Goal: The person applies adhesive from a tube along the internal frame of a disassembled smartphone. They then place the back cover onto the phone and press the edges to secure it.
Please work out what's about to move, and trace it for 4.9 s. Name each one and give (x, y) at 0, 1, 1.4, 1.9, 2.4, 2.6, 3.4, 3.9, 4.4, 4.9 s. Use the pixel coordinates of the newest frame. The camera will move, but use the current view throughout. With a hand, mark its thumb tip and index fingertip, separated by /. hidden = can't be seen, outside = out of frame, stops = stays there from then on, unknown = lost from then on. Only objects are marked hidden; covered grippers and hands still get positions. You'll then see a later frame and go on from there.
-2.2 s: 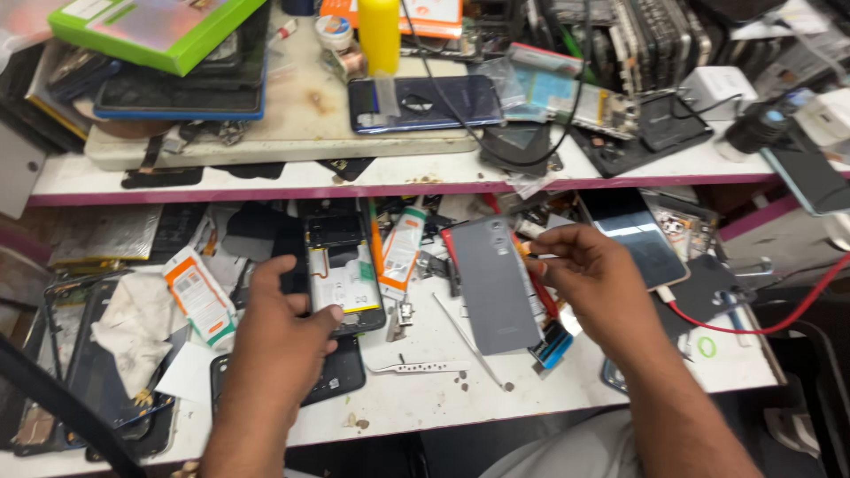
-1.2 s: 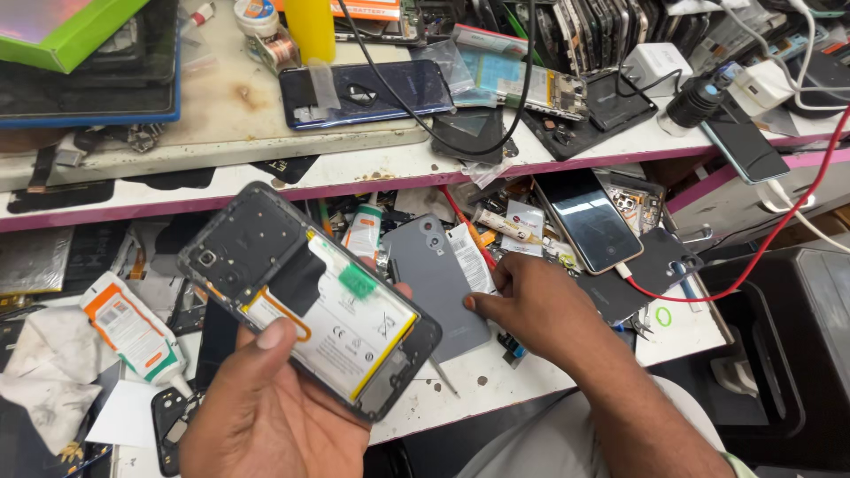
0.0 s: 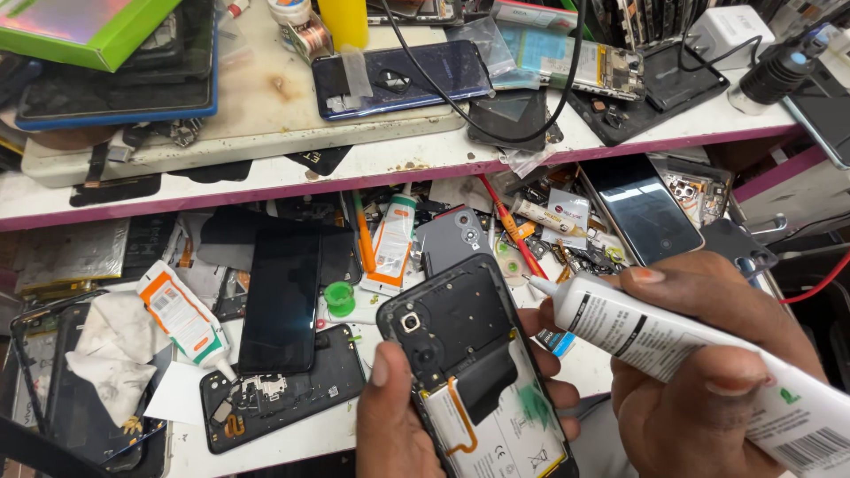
opened smartphone with exposed battery: (478, 392) (491, 385) (497, 401) (488, 436) (488, 441) (488, 429) (474, 421) (469, 411) (442, 421) (427, 420)
white adhesive tube with black print: (704, 365) (689, 356) (693, 357) (696, 393) (695, 402) (691, 388) (678, 383) (662, 381) (650, 385) (647, 388)
left hand: (369, 338)/(519, 311) (409, 362)/(520, 317) (440, 403)/(475, 288) (473, 330)/(540, 396) (484, 317)/(555, 386) (463, 353)/(480, 276) (399, 406)/(455, 288) (397, 311)/(487, 286) (356, 430)/(454, 279) (290, 473)/(419, 267)
right hand: (727, 367)/(658, 287) (675, 331)/(639, 284) (682, 344)/(651, 296) (664, 364)/(649, 313) (658, 366)/(643, 311) (666, 369)/(646, 325) (689, 376)/(662, 327) (662, 371)/(642, 319) (659, 396)/(624, 308) (599, 364)/(604, 293)

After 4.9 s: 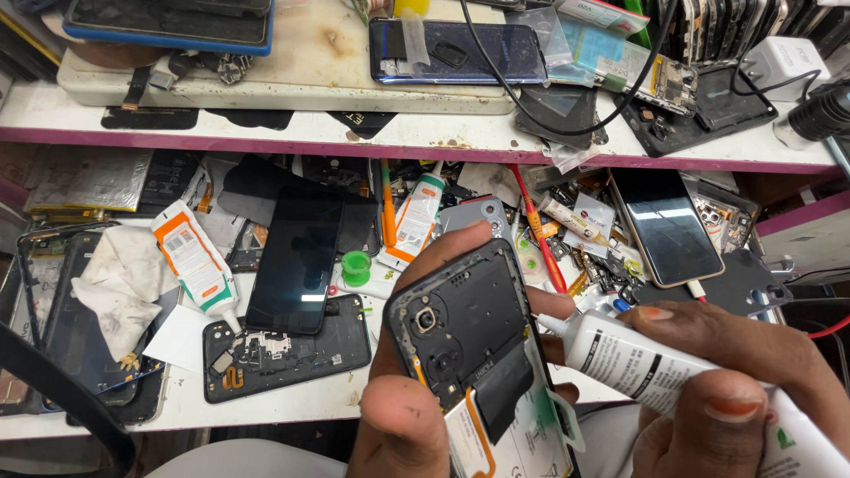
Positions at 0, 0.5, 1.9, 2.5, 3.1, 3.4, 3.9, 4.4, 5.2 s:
opened smartphone with exposed battery: (486, 378) (467, 375) (431, 353) (414, 349) (360, 342) (321, 331) (281, 318) (264, 318) (255, 320)
white adhesive tube with black print: (696, 385) (685, 400) (664, 410) (660, 414) (648, 415) (642, 415) (634, 418) (624, 429) (612, 447)
left hand: (378, 397)/(474, 236) (321, 375)/(454, 221) (265, 372)/(398, 201) (236, 363)/(371, 195) (104, 368)/(303, 175) (61, 380)/(258, 162) outside/(205, 149) outside/(176, 150) outside/(201, 166)
right hand: (661, 352)/(658, 290) (718, 386)/(673, 345) (681, 390)/(647, 344) (679, 399)/(639, 351) (659, 395)/(622, 357) (653, 396)/(613, 356) (645, 378)/(614, 349) (588, 368)/(561, 338) (562, 372)/(556, 374)

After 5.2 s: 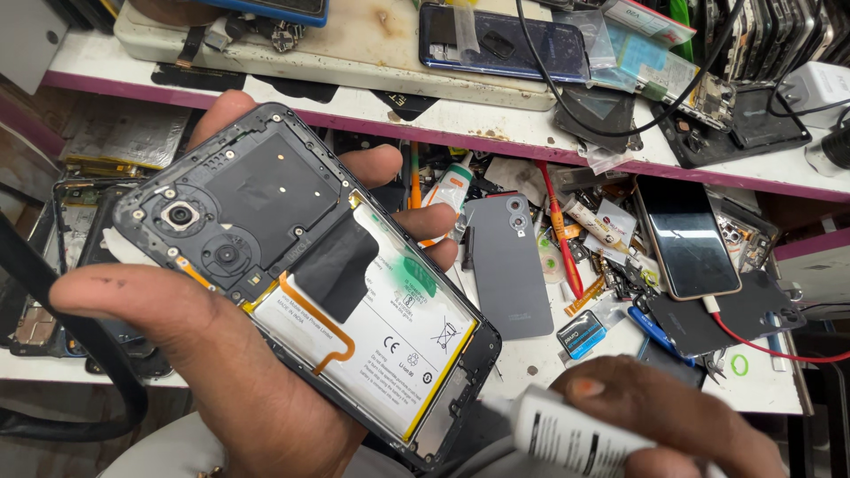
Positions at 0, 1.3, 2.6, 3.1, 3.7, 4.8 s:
opened smartphone with exposed battery: (311, 283) (305, 277) (319, 296) (318, 304) (316, 306) (381, 342)
white adhesive tube with black print: (622, 454) (577, 469) (559, 470) (530, 468) (536, 465) (518, 465)
left hand: (64, 291)/(275, 127) outside/(214, 116) (26, 401)/(170, 163) (16, 368)/(172, 164) (31, 422)/(167, 173) (230, 477)/(226, 238)
right hand: (577, 376)/(569, 378) (556, 411)/(551, 411) (548, 408)/(537, 432) (543, 425)/(520, 428) (542, 420)/(525, 425) (545, 430)/(522, 434)

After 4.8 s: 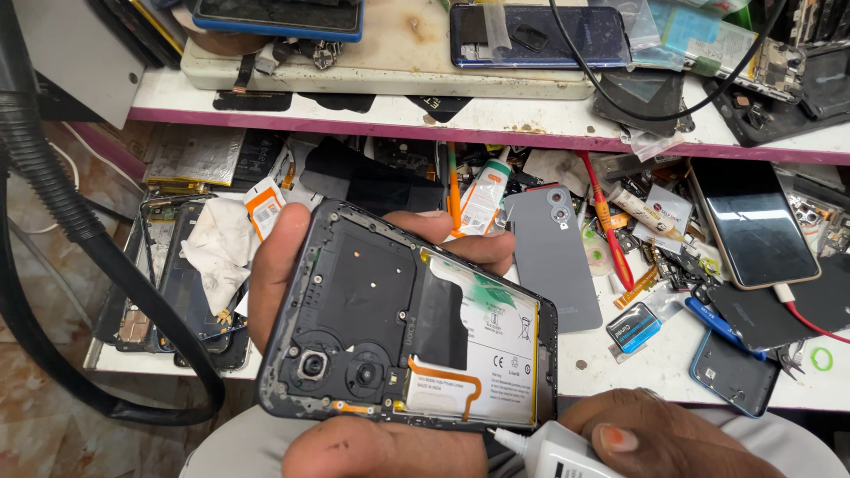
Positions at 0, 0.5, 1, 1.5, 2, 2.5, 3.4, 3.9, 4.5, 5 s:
opened smartphone with exposed battery: (418, 332) (449, 340) (484, 357) (507, 363) (528, 371) (545, 377) (577, 380) (573, 383) (575, 386) (589, 386)
white adhesive tube with black print: (574, 462) (560, 464) (547, 470) (541, 470) (536, 467) (540, 470) (553, 467) (571, 464) (585, 462) (595, 461)
left hand: (289, 442)/(281, 243) (345, 218)/(479, 232) (399, 248)/(512, 265) (427, 255)/(531, 271) (454, 263)/(554, 281) (479, 271)/(574, 292) (535, 334)/(546, 285) (523, 300)/(589, 315) (526, 311)/(580, 305) (549, 335)/(575, 302)
right hand: (601, 427)/(578, 431) (596, 431)/(569, 433) (597, 437)/(564, 438) (593, 439)/(563, 441) (592, 440)/(562, 441) (595, 437)/(566, 439) (606, 436)/(579, 437) (617, 437)/(590, 439) (639, 439)/(610, 442) (650, 433)/(619, 437)

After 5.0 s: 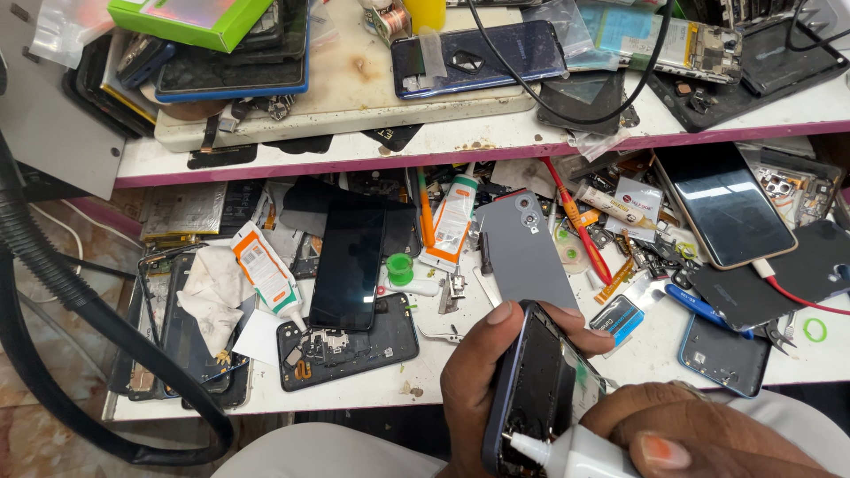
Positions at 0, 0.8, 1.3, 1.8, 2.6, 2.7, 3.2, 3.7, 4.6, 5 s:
opened smartphone with exposed battery: (547, 392) (546, 392) (547, 395) (549, 396) (551, 401) (551, 400) (549, 403) (553, 405) (563, 409) (558, 409)
white adhesive tube with black print: (595, 461) (575, 465) (592, 461) (616, 458) (670, 450) (670, 448) (699, 437) (706, 425) (728, 407) (735, 412)
left hand: (505, 346)/(527, 309) (489, 315)/(560, 321) (492, 325)/(561, 323) (498, 331)/(554, 323) (508, 325)/(581, 334) (508, 323)/(581, 332) (514, 323)/(582, 335) (519, 329)/(586, 337) (524, 336)/(582, 339) (509, 333)/(575, 343)
right hand: (643, 425)/(620, 433) (629, 426)/(609, 443) (637, 418)/(615, 436) (638, 417)/(610, 429) (655, 388)/(628, 395) (657, 382)/(635, 394) (670, 376)/(630, 384) (723, 350)/(651, 341) (809, 356)/(720, 315) (800, 352)/(715, 316)

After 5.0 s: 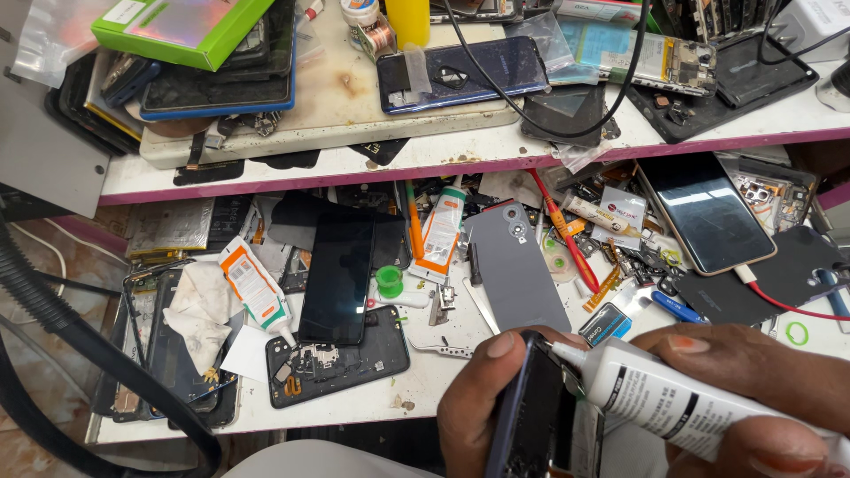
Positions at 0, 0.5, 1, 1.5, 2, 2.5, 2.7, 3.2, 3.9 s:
opened smartphone with exposed battery: (545, 417) (495, 384) (499, 375) (480, 374) (486, 373) (495, 379) (494, 379) (455, 368) (442, 368)
white adhesive tube with black print: (711, 414) (744, 266) (800, 196) (618, 308) (539, 318) (539, 318) (539, 318) (539, 318) (496, 307)
small white pin cap: hidden hidden hidden hidden hidden hidden hidden (622, 259) (599, 322)
left hand: (496, 343)/(559, 351) (347, 388)/(445, 258) (359, 361)/(490, 259) (352, 325)/(532, 292) (350, 333)/(507, 271) (321, 321)/(483, 249) (328, 339)/(493, 264) (305, 357)/(469, 269) (282, 350)/(444, 255)
right hand: (771, 356)/(693, 323) (685, 246)/(676, 262) (786, 204)/(722, 205) (675, 340)/(593, 346) (593, 278)/(605, 288) (582, 307)/(607, 294) (594, 293)/(608, 287) (637, 266)/(626, 245) (627, 329)/(625, 318)

